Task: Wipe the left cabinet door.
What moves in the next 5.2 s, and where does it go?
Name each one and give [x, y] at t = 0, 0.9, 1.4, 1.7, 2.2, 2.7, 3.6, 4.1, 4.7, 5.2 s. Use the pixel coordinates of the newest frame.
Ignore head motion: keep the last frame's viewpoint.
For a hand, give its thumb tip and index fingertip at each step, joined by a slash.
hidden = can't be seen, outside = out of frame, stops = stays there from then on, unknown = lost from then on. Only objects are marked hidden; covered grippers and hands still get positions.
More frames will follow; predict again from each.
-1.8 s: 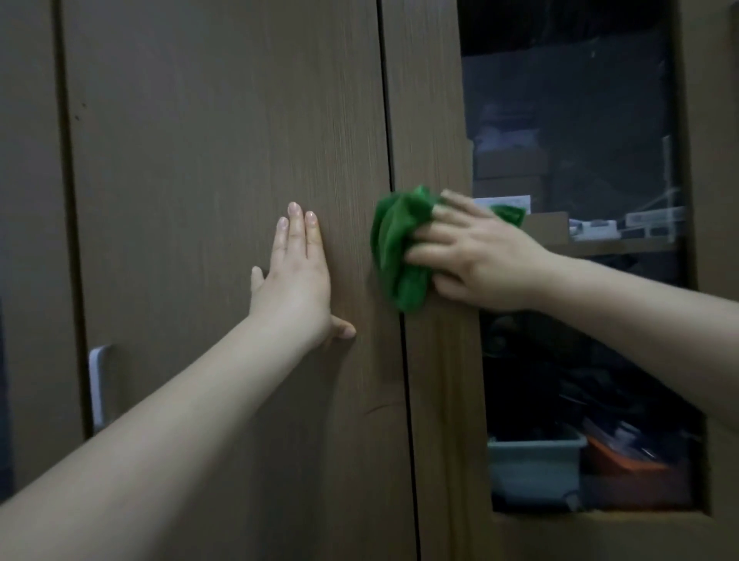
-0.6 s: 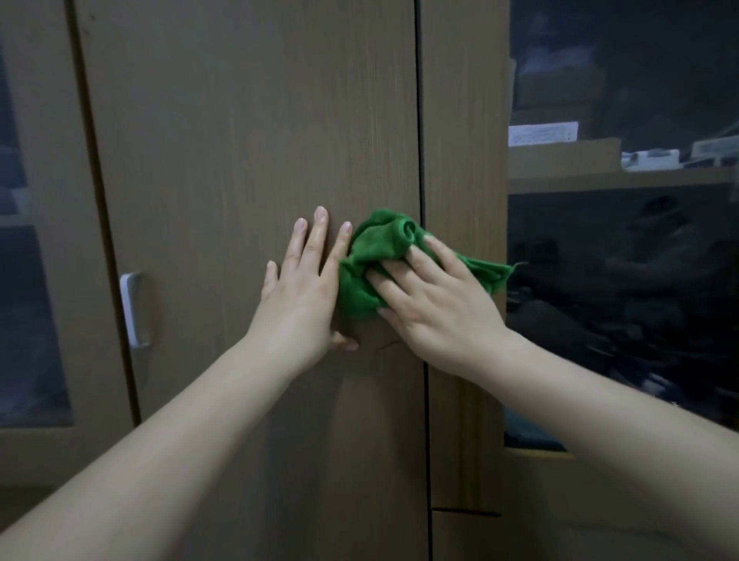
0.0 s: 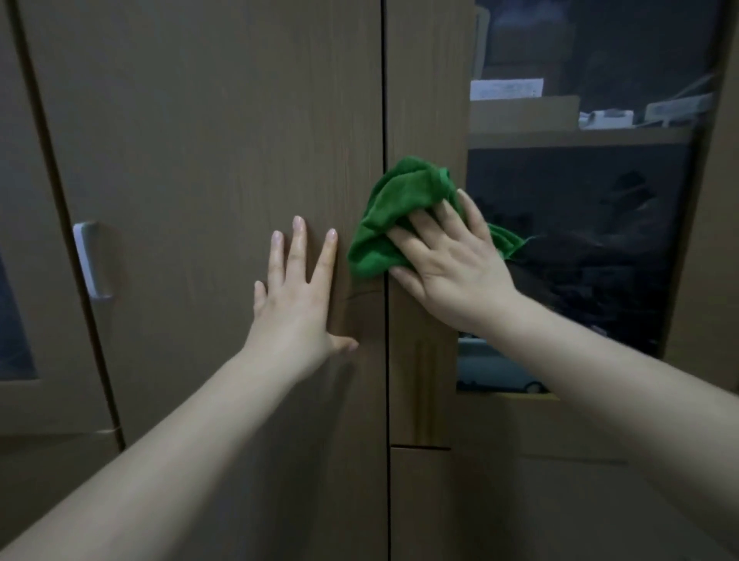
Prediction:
green cloth: [410, 214] [406, 391] [351, 351] [361, 410] [443, 421] [375, 407] [487, 467] outside outside [366, 500]
left hand: [357, 344]/[328, 227] [358, 385]/[310, 284] [346, 400]/[307, 322] [312, 410]/[302, 331] [335, 432]/[303, 331] [318, 413]/[313, 343] [391, 422]/[345, 376] [382, 549]/[380, 525] [272, 524]/[359, 546] [303, 450]/[326, 457]
right hand: [393, 263]/[388, 215] [428, 425]/[401, 404] [353, 399]/[334, 351] [380, 456]/[355, 420] [467, 451]/[438, 425] [383, 452]/[362, 425] [500, 449]/[469, 414] [437, 538]/[405, 544] [420, 505]/[404, 525] [424, 428]/[399, 440]

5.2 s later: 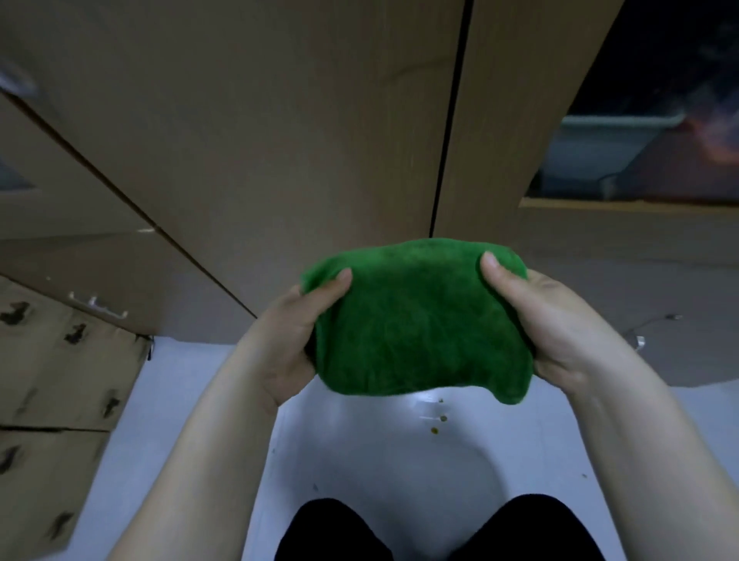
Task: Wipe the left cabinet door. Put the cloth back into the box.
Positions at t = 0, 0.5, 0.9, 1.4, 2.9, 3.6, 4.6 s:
green cloth: [418, 320] hidden hidden hidden hidden hidden outside

